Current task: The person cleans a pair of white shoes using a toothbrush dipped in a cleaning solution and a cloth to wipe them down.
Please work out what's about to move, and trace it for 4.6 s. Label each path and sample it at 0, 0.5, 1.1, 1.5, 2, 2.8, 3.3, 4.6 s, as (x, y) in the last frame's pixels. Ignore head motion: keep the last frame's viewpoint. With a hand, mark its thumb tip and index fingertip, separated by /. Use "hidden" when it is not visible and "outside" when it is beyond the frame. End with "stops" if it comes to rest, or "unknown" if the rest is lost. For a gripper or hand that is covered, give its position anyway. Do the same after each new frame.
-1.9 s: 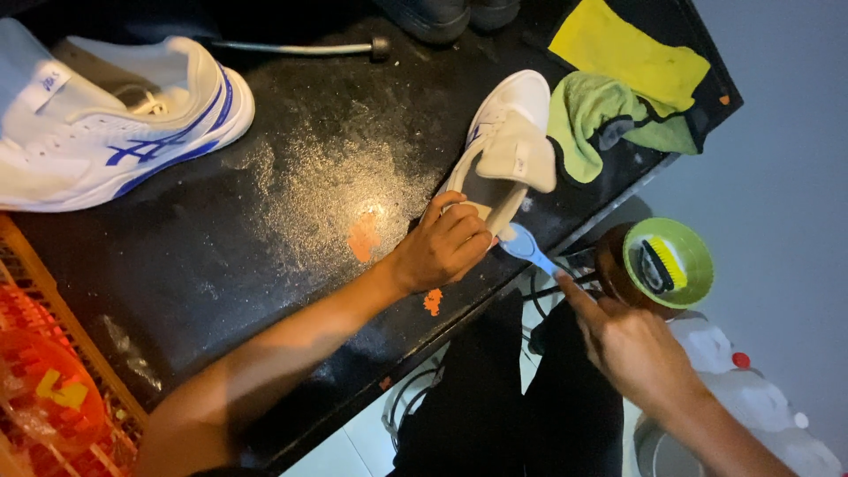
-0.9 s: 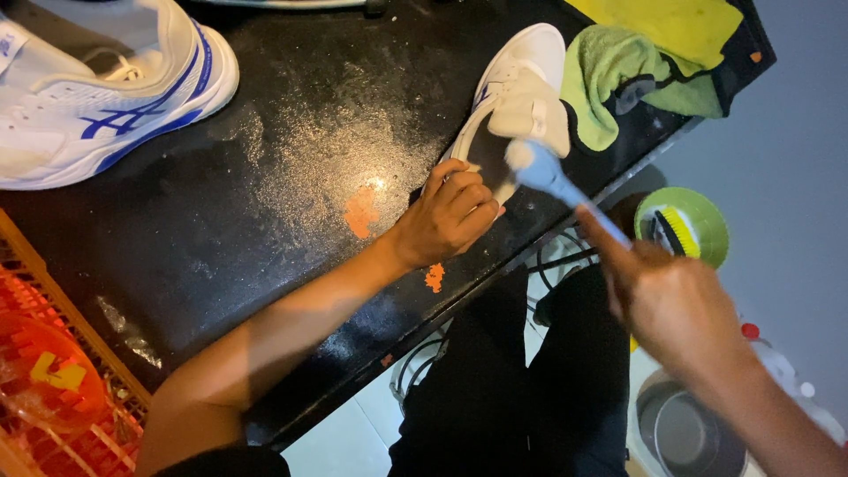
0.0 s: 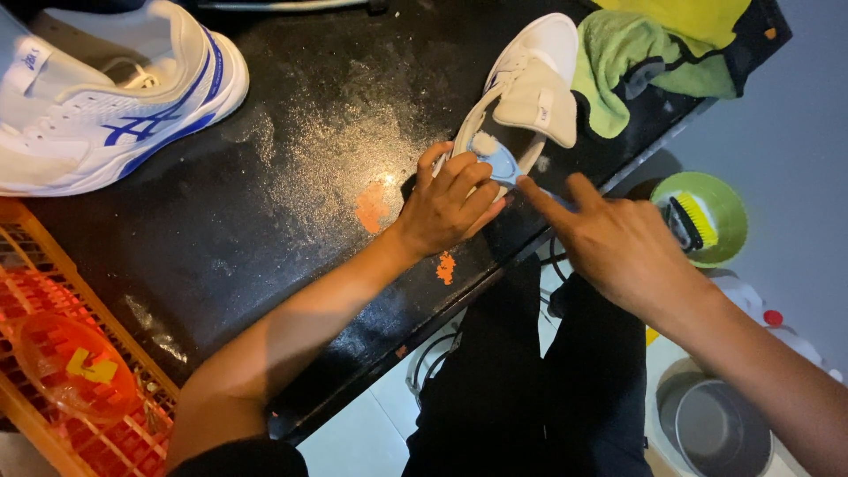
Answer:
light blue long-handled brush: (537, 192) (577, 167) (613, 171) (586, 193) (596, 191) (612, 189) (616, 186) (600, 220)
left hand: (504, 194)/(492, 186) (510, 190)/(492, 198) (493, 181)/(493, 196) (502, 183)/(497, 196) (505, 181)/(495, 196) (507, 192)/(497, 193) (511, 186)/(495, 192) (506, 181)/(488, 183)
right hand: (576, 232)/(523, 176) (619, 211)/(582, 158) (632, 225)/(601, 146) (612, 241)/(572, 170) (616, 237)/(580, 167) (635, 240)/(593, 160) (638, 234)/(598, 155) (625, 240)/(607, 198)

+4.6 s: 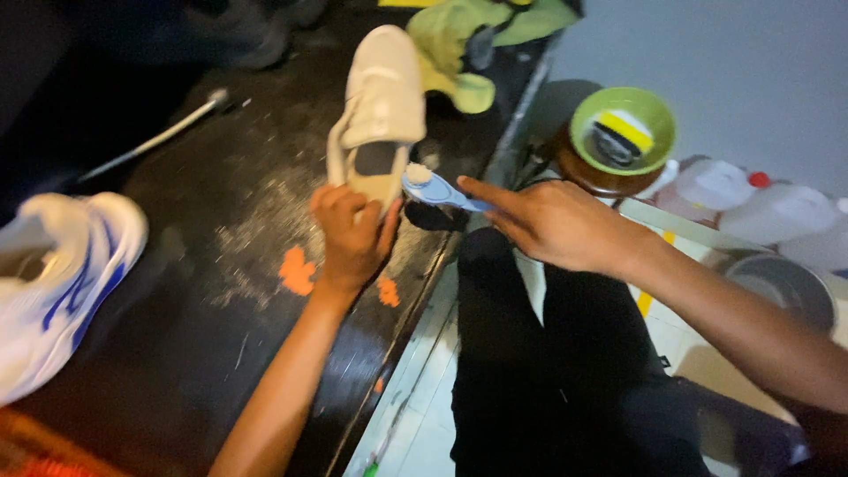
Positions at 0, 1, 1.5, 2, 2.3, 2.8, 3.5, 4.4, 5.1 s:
white sneaker with blue stripes: (378, 122) (394, 123) (392, 124) (393, 121) (392, 117) (388, 115) (380, 121) (373, 114) (394, 113)
light blue long-handled brush: (470, 204) (610, 161) (617, 159) (624, 175) (624, 181) (628, 185) (557, 191) (390, 166) (418, 214)
left hand: (394, 202)/(377, 212) (401, 201)/(387, 202) (399, 202)/(386, 202) (399, 199)/(386, 200) (406, 197)/(385, 197) (408, 199)/(346, 170) (407, 217)/(363, 210) (394, 217)/(330, 151) (359, 187)/(381, 158)
right hand: (496, 212)/(470, 182) (629, 182)/(633, 176) (626, 168)/(628, 167) (627, 180)/(630, 172) (626, 186)/(627, 189) (630, 187)/(631, 188) (567, 203)/(553, 180) (395, 180)/(400, 191) (421, 216)/(408, 224)

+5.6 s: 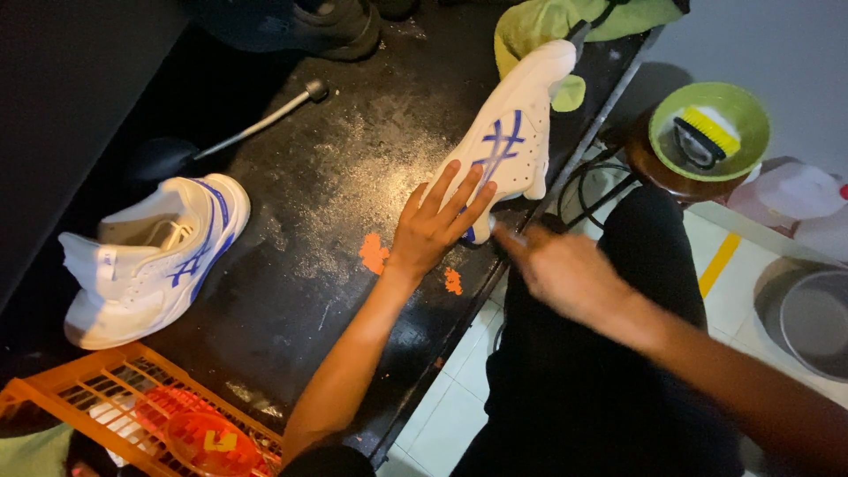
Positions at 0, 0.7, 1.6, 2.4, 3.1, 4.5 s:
white sneaker with blue stripes: (509, 143) (506, 142) (512, 140) (508, 139) (514, 138) (449, 128)
light blue long-handled brush: (519, 238) (521, 229) (521, 229) (528, 224) (519, 236) (590, 259)
left hand: (466, 197)/(497, 185) (467, 199)/(496, 186) (474, 195)/(499, 184) (473, 195)/(501, 182) (474, 195)/(499, 179) (428, 195)/(372, 129)
right hand: (520, 267)/(519, 259) (530, 255)/(524, 242) (521, 253)/(508, 229) (543, 255)/(521, 215) (520, 241)/(496, 226) (604, 272)/(578, 249)

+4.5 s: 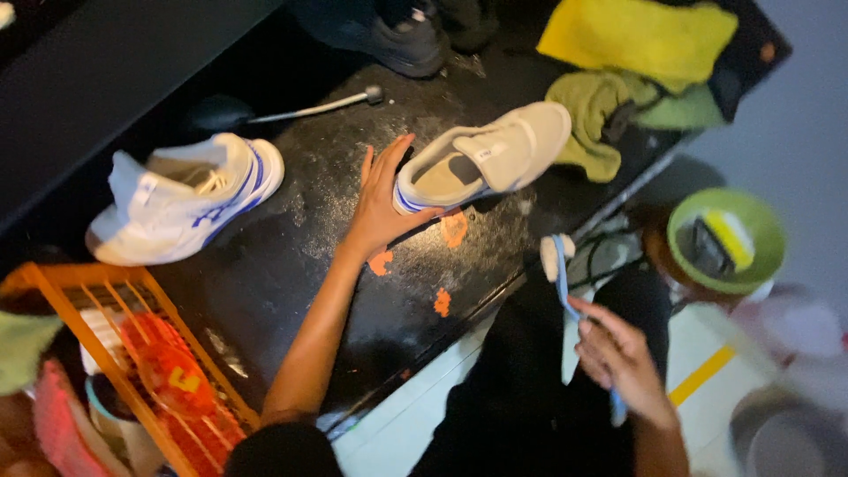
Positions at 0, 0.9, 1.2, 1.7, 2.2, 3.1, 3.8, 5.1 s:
white sneaker with blue stripes: (480, 159) (478, 161) (461, 159) (401, 219) (408, 216) (413, 253) (422, 260) (420, 257)
light blue long-handled brush: (575, 315) (597, 324) (611, 326) (593, 317) (598, 321) (614, 324) (539, 318) (503, 248)
left hand: (443, 212)/(411, 140) (523, 181)/(480, 162) (491, 167)/(474, 179) (417, 172)/(372, 197) (427, 213)/(398, 166) (422, 276)/(419, 256) (443, 290)/(443, 291) (449, 278)/(447, 268)
right hand: (584, 331)/(567, 303) (604, 332)/(588, 303) (617, 337)/(603, 307) (600, 326)/(585, 300) (604, 329)/(592, 304) (619, 333)/(612, 308) (554, 346)/(533, 305) (483, 265)/(494, 266)

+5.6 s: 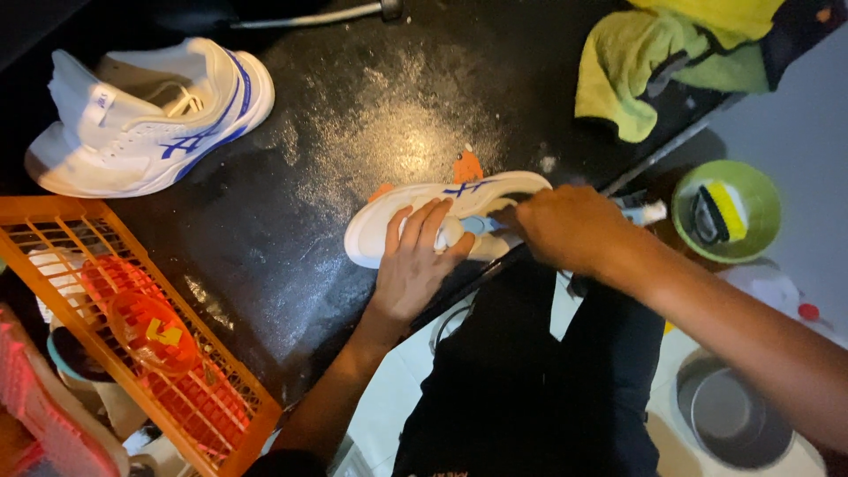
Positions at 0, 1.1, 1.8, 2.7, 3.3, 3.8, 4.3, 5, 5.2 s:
white sneaker with blue stripes: (444, 216) (462, 216) (460, 210) (453, 211) (450, 213) (455, 212) stops
light blue long-handled brush: (556, 219) (543, 272) (487, 244) (560, 217) (597, 212) (605, 214) (601, 213) (582, 222) (647, 215)
left hand: (464, 243)/(468, 233) (462, 254)/(457, 218) (468, 245)/(450, 217) (458, 247)/(451, 217) (456, 247)/(452, 218) (460, 247)/(458, 216) (464, 247)/(462, 216) (464, 247)/(461, 218) (455, 254)/(451, 227)
right hand: (529, 228)/(536, 235) (535, 268)/(522, 242) (507, 241)/(488, 209) (530, 228)/(520, 222) (558, 224)/(564, 232) (567, 213)/(569, 221) (542, 199)/(555, 216) (531, 215)/(536, 207) (641, 230)/(647, 190)

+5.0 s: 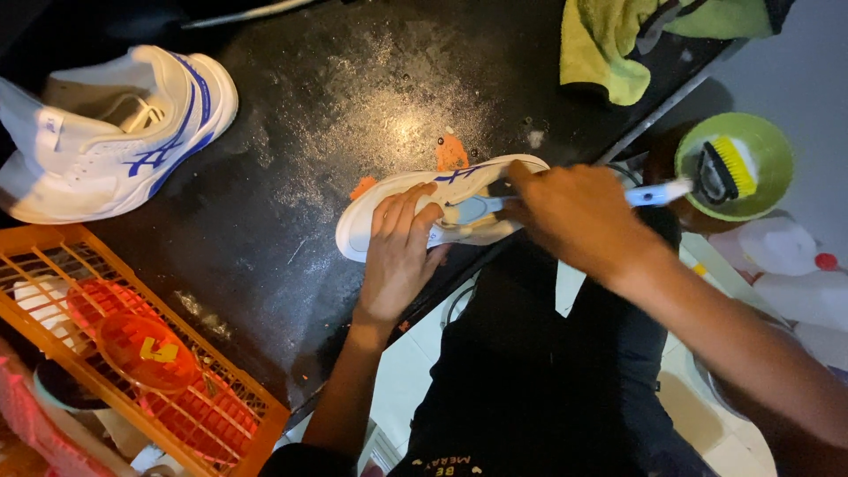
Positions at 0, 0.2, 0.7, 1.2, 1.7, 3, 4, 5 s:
white sneaker with blue stripes: (439, 205) (442, 207) (441, 205) (439, 204) (450, 213) (435, 175) (441, 166) (423, 183)
light blue long-handled brush: (570, 201) (640, 188) (647, 57) (581, 217) (551, 217) (510, 140) (413, 78) (281, 60)
light green microfiber cloth: (610, 42) (610, 42) (610, 42) (610, 42) (610, 42) (684, 22) (491, 157) (491, 153)
left hand: (451, 237)/(443, 209) (443, 245)/(434, 219) (444, 237)/(435, 212) (485, 246)/(451, 212) (516, 268)/(499, 244) (503, 184)/(493, 188) (419, 149)/(434, 154) (327, 100)/(351, 121)
right hand: (516, 199)/(522, 190) (634, 205)/(639, 159) (628, 57)/(645, 43) (584, 203)/(562, 185) (552, 217)/(537, 200) (742, 6)/outside (467, 127)/(464, 129) (487, 190)/(484, 136)

